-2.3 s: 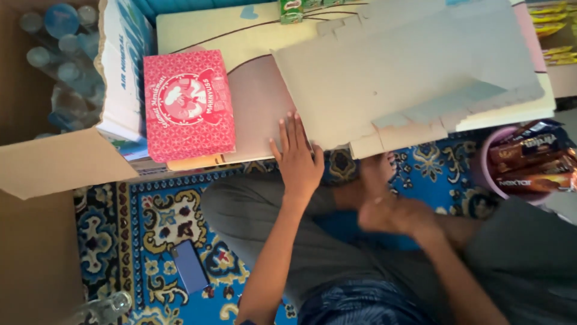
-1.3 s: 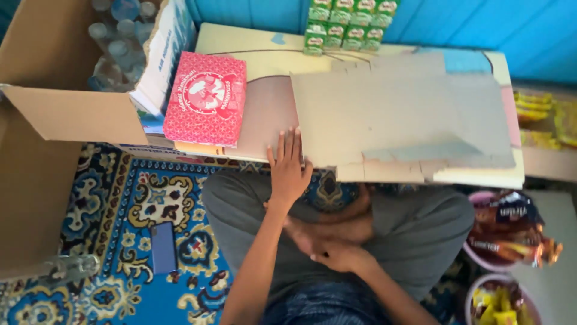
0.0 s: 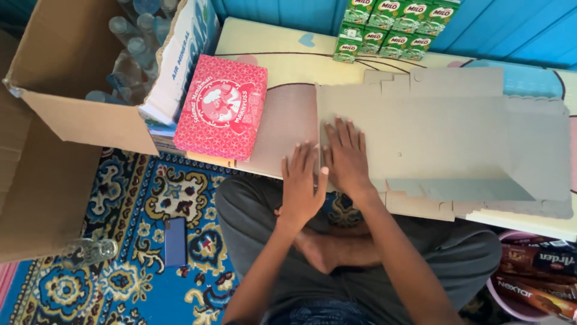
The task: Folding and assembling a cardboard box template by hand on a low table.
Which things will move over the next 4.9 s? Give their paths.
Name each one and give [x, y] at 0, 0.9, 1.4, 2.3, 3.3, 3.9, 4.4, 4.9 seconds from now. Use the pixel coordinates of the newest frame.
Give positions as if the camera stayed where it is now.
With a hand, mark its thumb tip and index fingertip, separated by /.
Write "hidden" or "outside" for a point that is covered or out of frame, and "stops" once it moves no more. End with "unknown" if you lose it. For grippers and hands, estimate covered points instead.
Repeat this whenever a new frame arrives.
flat cardboard box template, grey with pink printed side: [417, 140] [420, 135] [423, 137] [430, 137] [425, 137] [422, 138] [437, 150] [494, 149]
left hand: [326, 168]/[320, 145] [333, 138]/[326, 113] [337, 138]/[323, 118] [364, 115]/[342, 94] [332, 180]/[322, 144] [328, 180]/[326, 146] [352, 199]/[345, 164] [421, 223]/[417, 189]
right hand: [326, 147]/[326, 125] [326, 122]/[326, 99] [328, 124]/[330, 103] [331, 127]/[329, 100] [332, 118]/[330, 94] [335, 149]/[337, 125] [351, 165]/[351, 140] [414, 183]/[409, 159]

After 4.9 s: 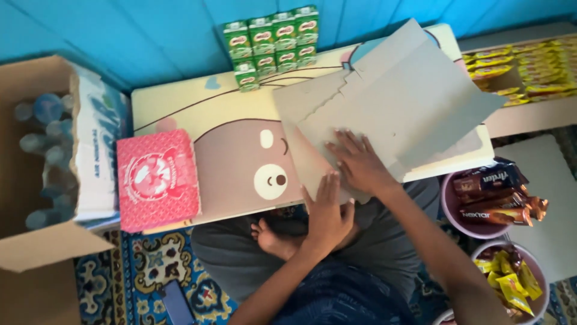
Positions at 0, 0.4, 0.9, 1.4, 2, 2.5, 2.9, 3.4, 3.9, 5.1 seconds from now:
flat cardboard box template, grey with pink printed side: [386, 113] [399, 105] stops
left hand: [351, 200]/[338, 173] [338, 185]/[342, 172] [311, 146]/[322, 145] [322, 141]/[330, 139] [317, 140]/[319, 143] [327, 157]/[328, 152] [332, 150]/[332, 152] [327, 157]/[326, 150] [326, 151]/[327, 151] [319, 139]/[322, 141]
right hand: [341, 164]/[328, 145] [362, 166]/[360, 148] [357, 186]/[363, 178] [364, 180]/[364, 176] [363, 179]/[364, 177] [351, 178]/[355, 173] [356, 173]/[357, 170] [371, 174]/[366, 170] [352, 167]/[350, 164] [349, 166]/[350, 166]

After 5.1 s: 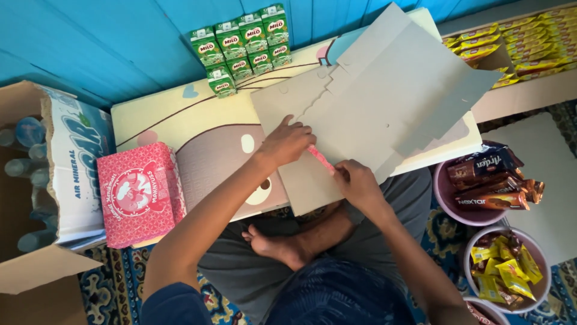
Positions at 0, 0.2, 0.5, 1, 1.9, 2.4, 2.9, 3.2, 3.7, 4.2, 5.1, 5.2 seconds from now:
flat cardboard box template, grey with pink printed side: [383, 105] [381, 105] [380, 107] [383, 107] [384, 106] [380, 108] [379, 108] [380, 110] [370, 122] [337, 146] [324, 150] [324, 150]
left hand: [304, 145]/[308, 146] [300, 148]/[300, 148] [297, 144]/[303, 146] [316, 159]/[317, 156] [309, 151]/[308, 149] [308, 147]/[307, 148] [299, 139]/[300, 142] [299, 139]/[303, 142] [287, 151]/[276, 133] [251, 170]/[239, 153] [246, 171]/[230, 151] [247, 172]/[231, 151]
right hand: [335, 171]/[337, 170] [340, 184]/[343, 179] [348, 182]/[347, 179] [335, 181]/[339, 176] [335, 177]/[337, 174] [336, 175]/[337, 173] [341, 180]/[339, 175] [341, 181]/[340, 177] [327, 208]/[323, 194] [280, 224]/[278, 207] [253, 167]/[251, 161] [252, 165]/[249, 160]

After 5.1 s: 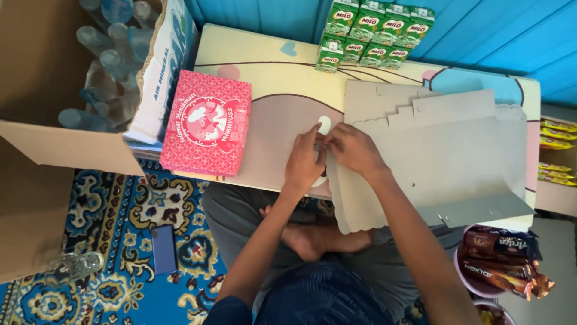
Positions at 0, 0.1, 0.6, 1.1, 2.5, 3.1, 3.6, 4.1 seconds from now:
left hand: [323, 150]/[320, 124] [323, 150]/[320, 124] [323, 149]/[321, 126] [323, 149]/[323, 128] [323, 151]/[325, 128] [343, 124]/[336, 132] [337, 128]/[332, 136] [341, 134]/[338, 127]
right hand: [331, 148]/[331, 142] [331, 146]/[331, 140] [334, 143]/[335, 139] [331, 142]/[331, 136] [350, 148]/[349, 134] [362, 168]/[363, 158] [361, 167]/[363, 158] [374, 181]/[372, 174]

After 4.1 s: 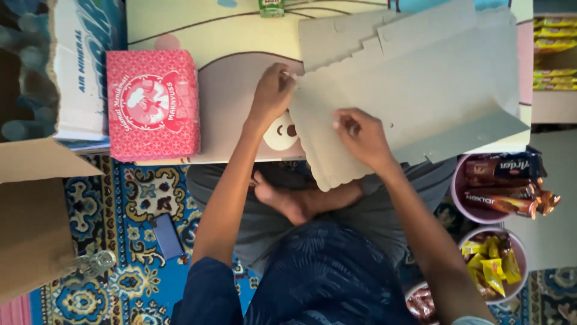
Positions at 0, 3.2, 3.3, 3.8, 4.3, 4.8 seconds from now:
left hand: [294, 82]/[292, 75] [518, 273]/[471, 274] [501, 275]/[480, 280] [408, 309]/[422, 310] [317, 281]/[329, 291] [331, 84]/[322, 79]
right hand: [338, 128]/[335, 120] [448, 149]/[448, 150] [439, 154]/[438, 153] [440, 159]/[436, 157] [375, 162]/[386, 148] [358, 174]/[364, 171]

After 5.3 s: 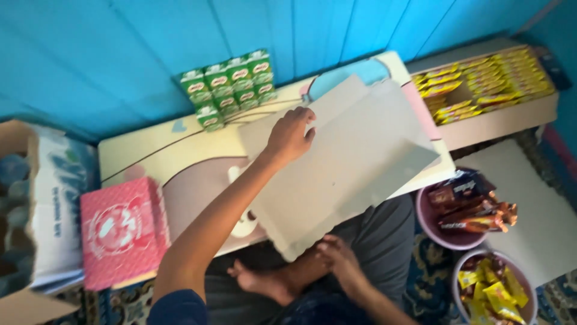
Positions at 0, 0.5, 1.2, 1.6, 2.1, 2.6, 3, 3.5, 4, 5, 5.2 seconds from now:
flat cardboard box template, grey with pink printed side: [330, 167] [334, 170] [333, 171] [320, 175] [295, 160] [273, 179] [285, 193] [267, 192] [264, 190] stops
left hand: [310, 131]/[312, 121] [332, 106]/[327, 95] [336, 100]/[336, 94] [318, 91]/[323, 68] [200, 144]/[193, 111] [226, 262]/[206, 239] [251, 268]/[239, 254] [217, 266]/[215, 255] [218, 284]/[203, 288] [324, 149]/[317, 125] [326, 149]/[319, 124]
right hand: [326, 247]/[324, 238] [316, 239]/[311, 235] [320, 243]/[317, 237] [332, 250]/[327, 244] [366, 200]/[366, 195] [345, 142]/[346, 134] [323, 128]/[318, 123] [306, 120]/[300, 115] [373, 153]/[373, 146] [354, 194]/[361, 179] [358, 195]/[360, 177]

